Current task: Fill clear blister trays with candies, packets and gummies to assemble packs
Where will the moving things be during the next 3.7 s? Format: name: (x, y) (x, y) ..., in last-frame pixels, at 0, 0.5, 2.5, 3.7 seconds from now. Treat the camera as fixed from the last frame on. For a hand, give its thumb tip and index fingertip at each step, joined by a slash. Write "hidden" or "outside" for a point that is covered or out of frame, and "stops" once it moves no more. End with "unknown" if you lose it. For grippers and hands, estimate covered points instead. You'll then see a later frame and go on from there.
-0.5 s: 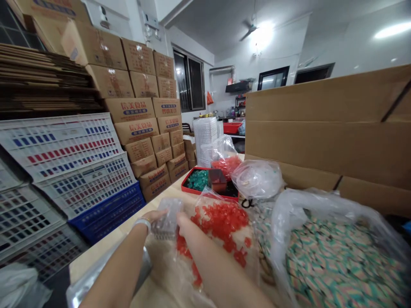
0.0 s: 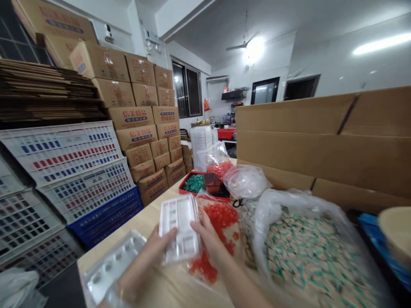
left hand: (178, 225)/(178, 222) outside unknown

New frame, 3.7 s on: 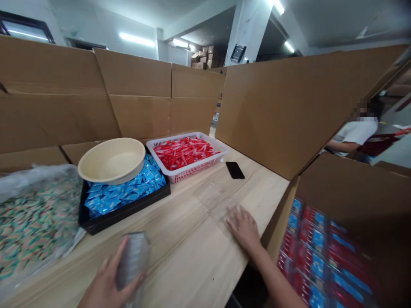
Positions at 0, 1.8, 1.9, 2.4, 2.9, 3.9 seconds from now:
stack of clear blister trays: hidden (130, 276) (132, 275) outside outside (101, 306)
right hand: (232, 219)/(236, 209) (239, 244)/(241, 233) (238, 244)/(239, 232) (129, 285)/(137, 290) (115, 297)/(128, 299) (151, 235)/(156, 223)

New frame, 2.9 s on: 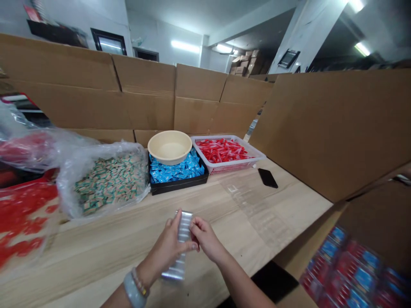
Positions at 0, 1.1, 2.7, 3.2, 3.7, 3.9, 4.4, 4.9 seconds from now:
stack of clear blister trays: (179, 246) (172, 229) (158, 264) (210, 247) (163, 266) (148, 276) (122, 282) (128, 267)
clear blister tray: hidden hidden hidden hidden hidden hidden (150, 265) (181, 203)
left hand: (193, 241)/(182, 209) (179, 235)/(170, 211) (174, 258)/(166, 221) (213, 222)/(205, 209) unknown
right hand: (186, 223)/(190, 230) (197, 201)/(200, 196) (167, 239)/(172, 247) (269, 261)/(267, 267) (176, 252)/(181, 245) (162, 242)/(168, 239) (159, 233)/(163, 240) (155, 236)/(159, 241)

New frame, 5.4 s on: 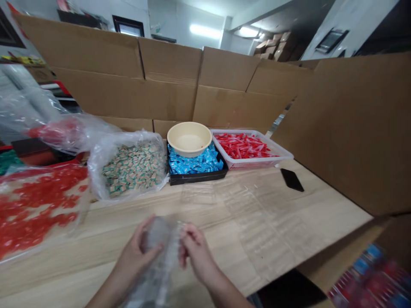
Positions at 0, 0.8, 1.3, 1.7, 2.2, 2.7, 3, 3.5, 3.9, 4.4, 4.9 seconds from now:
stack of clear blister trays: (151, 261) (142, 271) (126, 298) (132, 287) (119, 280) outside outside outside outside outside outside
clear blister tray: (172, 255) (208, 224) stops
clear blister tray: hidden hidden hidden hidden hidden (151, 272) (148, 215) stops
clear blister tray: hidden hidden hidden hidden hidden hidden hidden hidden (110, 283) (130, 289) (158, 275)
left hand: (157, 241)/(151, 216) (154, 268)/(151, 230) (149, 272)/(148, 234) (147, 285)/(149, 240) (134, 280)/(137, 235) (82, 284)/(85, 249) (97, 286)/(99, 249) (100, 291)/(106, 244) outside outside (153, 230)/(158, 216)

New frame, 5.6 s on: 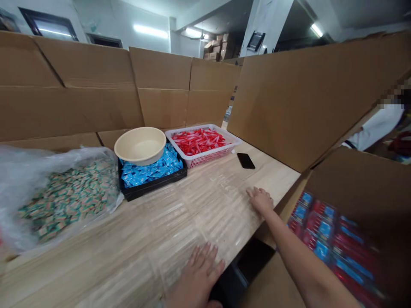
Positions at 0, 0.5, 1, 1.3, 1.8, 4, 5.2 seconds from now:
clear blister tray: (231, 176) (235, 181) (223, 179) (214, 181) (214, 180) hidden hidden
clear blister tray: hidden hidden (120, 234) (120, 234) (120, 243) hidden hidden
blue candy packet: hidden hidden hidden hidden hidden (185, 175) (198, 182)
bunch of blue candy packets: hidden hidden hidden hidden hidden (179, 178) (205, 210)
left hand: outside/(227, 263) (213, 289)/(222, 253) outside/(110, 306) outside/(123, 287) (128, 253)/(132, 237) (180, 172)/(184, 175) (209, 198)/(208, 197)
right hand: (249, 190)/(255, 188) (241, 182)/(247, 178) (221, 172)/(226, 171) (209, 179)/(213, 173) outside/(150, 294) (197, 167)/(196, 165) (209, 195)/(210, 198)

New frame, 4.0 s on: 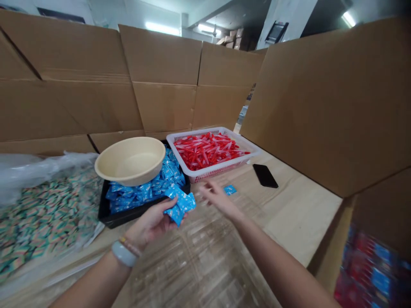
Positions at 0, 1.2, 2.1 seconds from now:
blue candy packet: (186, 202) (203, 212) (203, 212)
blue candy packet: hidden (222, 248) (260, 219)
bunch of blue candy packets: (175, 210) (213, 273) (208, 263)
left hand: (178, 201)/(183, 204) (219, 252)/(217, 247) (207, 247)/(210, 242)
right hand: (203, 191)/(201, 186) (220, 246)/(221, 248) (231, 237)/(232, 234)

